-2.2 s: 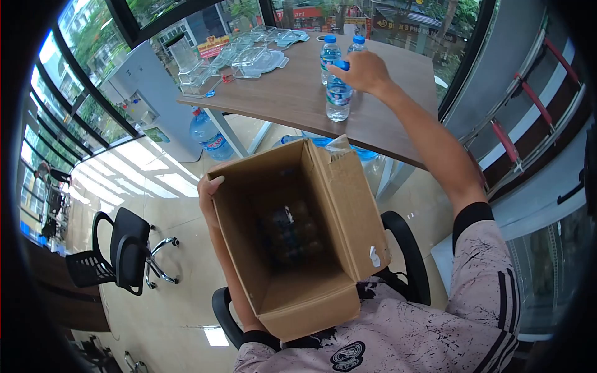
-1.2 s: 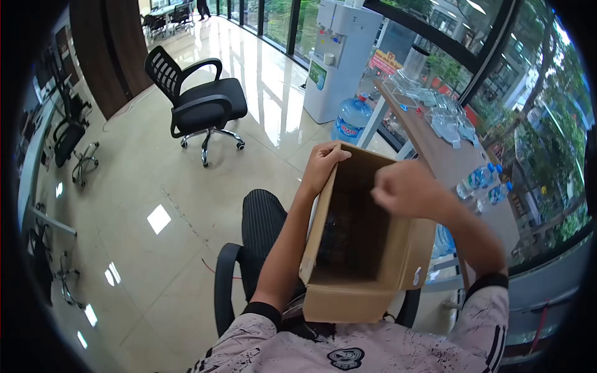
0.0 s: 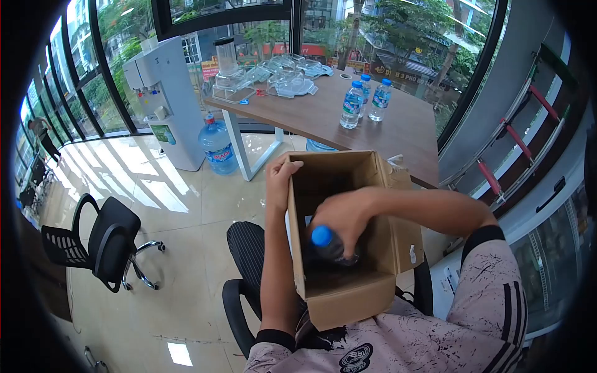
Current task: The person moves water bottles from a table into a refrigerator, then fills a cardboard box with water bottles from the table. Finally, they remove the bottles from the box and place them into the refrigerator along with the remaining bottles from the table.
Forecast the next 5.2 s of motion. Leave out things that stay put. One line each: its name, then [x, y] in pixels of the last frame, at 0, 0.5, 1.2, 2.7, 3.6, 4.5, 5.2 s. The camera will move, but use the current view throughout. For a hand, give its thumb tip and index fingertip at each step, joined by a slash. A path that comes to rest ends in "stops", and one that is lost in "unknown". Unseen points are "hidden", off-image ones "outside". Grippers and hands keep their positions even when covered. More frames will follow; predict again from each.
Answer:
open cardboard box: [350, 238] [331, 236] [313, 247] [378, 230] [357, 235] [319, 254] [338, 215]
small blue-capped water bottle: [331, 244] [405, 114] [382, 111] [375, 111] stops
small blue-capped water bottle: hidden hidden hidden hidden [335, 243] [406, 121] [394, 106]
left hand: [298, 163]/[305, 162] [262, 177]/[273, 167] [225, 207]/[240, 191] [352, 157]/[360, 156] [319, 158]/[327, 156] [245, 207]/[242, 199] [303, 155]/[283, 152]
right hand: [351, 253]/[319, 237] [413, 113]/[411, 91] [366, 129]/[383, 118] [362, 233]/[368, 230] [348, 247]/[328, 242] [401, 114]/[412, 105] [388, 128]/[408, 116]

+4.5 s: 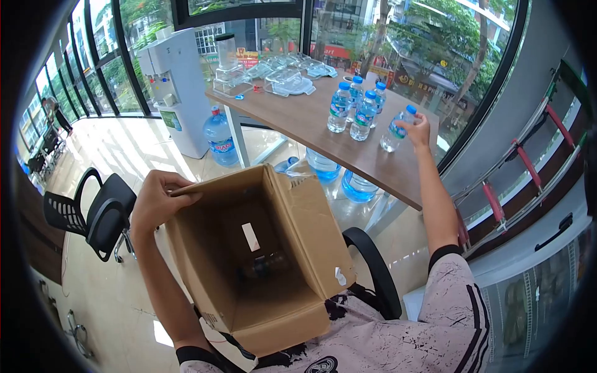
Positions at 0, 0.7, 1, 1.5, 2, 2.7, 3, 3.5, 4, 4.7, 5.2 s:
open cardboard box: [261, 256] [292, 233] [324, 232] [359, 243] [339, 239] [286, 231] [263, 221] [257, 208] [206, 206] [185, 222] [188, 250]
small blue-capped water bottle: [397, 130] [391, 112] stops
small blue-capped water bottle: [264, 266] [264, 266] [264, 266] hidden hidden hidden [261, 253] [230, 257] [397, 158] [396, 133] [385, 127]
left hand: [195, 197]/[195, 190] [268, 154]/[247, 150] [311, 154]/[296, 141] [365, 165]/[360, 149] [332, 161]/[321, 143] [236, 166]/[224, 158] [209, 171]/[199, 169] [198, 168]/[188, 165] [162, 164]/[163, 159] [171, 241]/[173, 250] [188, 275]/[194, 279]
right hand: [395, 122]/[411, 114] [381, 136]/[407, 126] [398, 148]/[419, 143] [342, 238]/[350, 231] [303, 248]/[301, 235] [269, 248]/[265, 237] [260, 251]/[257, 239] [270, 258]/[240, 228] [406, 172]/[413, 146] [388, 138]/[403, 134] [380, 149]/[402, 142]

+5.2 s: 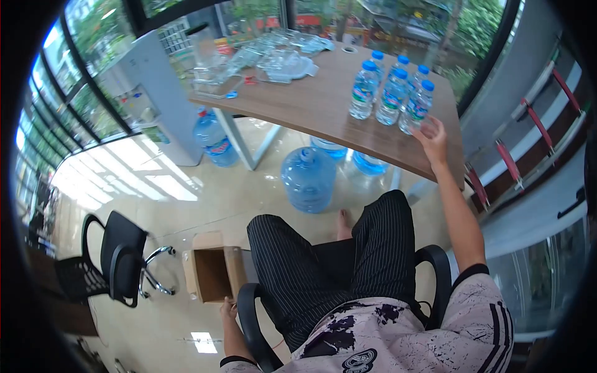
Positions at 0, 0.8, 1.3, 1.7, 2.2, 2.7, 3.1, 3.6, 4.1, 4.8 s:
small blue-capped water bottle: [392, 96] [392, 96] [392, 96] [392, 96] [392, 96] [392, 96] [392, 96] [398, 102] [392, 99] [509, 169]
small blue-capped water bottle: [417, 107] [417, 107] [417, 107] [417, 107] [417, 107] [417, 107] [417, 107] [418, 107] [411, 108] [511, 190]
glass refrigerator door: [541, 270] [541, 270] [541, 270] [541, 270] hidden hidden [572, 251] [565, 283] hidden [497, 369]
left hand: [222, 296]/[229, 297] [264, 317]/[253, 308] [296, 271]/[292, 261] [313, 160]/[312, 140] [386, 69]/[387, 53] [413, 88]/[405, 68] [428, 89]/[415, 64] [431, 94]/[420, 72] [420, 83]/[414, 73] [527, 181]/[531, 166]
right hand: [412, 131]/[430, 118] [353, 250]/[344, 226] [422, 229]/[423, 210] [538, 197]/[547, 196] [545, 218]/[550, 215] [556, 211]/[559, 211] [559, 204]/[559, 205] [553, 232]/[554, 244] [535, 324]/[530, 338] unknown

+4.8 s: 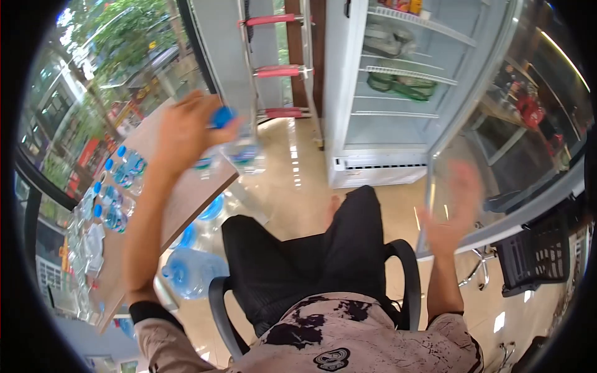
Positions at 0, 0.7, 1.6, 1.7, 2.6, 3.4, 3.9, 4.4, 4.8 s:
small blue-capped water bottle: [112, 217] [112, 217] [112, 217] [114, 218] [128, 220] [152, 195] [365, 129] [378, 96] [366, 94]
small blue-capped water bottle: [112, 197] [112, 197] [112, 197] [112, 197] [116, 204] [164, 178] [378, 126] [392, 97] [383, 93]
small blue-capped water bottle: [122, 175] [122, 175] [122, 175] [122, 175] [122, 175] [215, 155] [397, 114] [406, 89] [396, 90]
small blue-capped water bottle: [201, 149] [390, 98] [368, 84] hidden hidden hidden [371, 75] stops
small blue-capped water bottle: [133, 163] [133, 163] [133, 163] [133, 163] [133, 163] [245, 150] [408, 132] [418, 103] [410, 96]
small blue-capped water bottle: [238, 142] [410, 102] [382, 85] [385, 90] hidden hidden [385, 78] stops
left hand: [230, 122]/[216, 109] [399, 106]/[392, 99] [380, 76]/[372, 72] [384, 92]/[375, 88] [105, 178]/[100, 189] [160, 171]/[144, 166] [382, 121]/[370, 109] [396, 97]/[390, 88] [389, 86]/[382, 80]
right hand: [427, 202]/[469, 170] [396, 110]/[406, 102] [372, 97]/[386, 91] [376, 103]/[393, 95] [112, 167]/[116, 137] [205, 143]/[224, 126] [397, 104]/[410, 107] [405, 82]/[416, 85] [395, 83]/[403, 86]

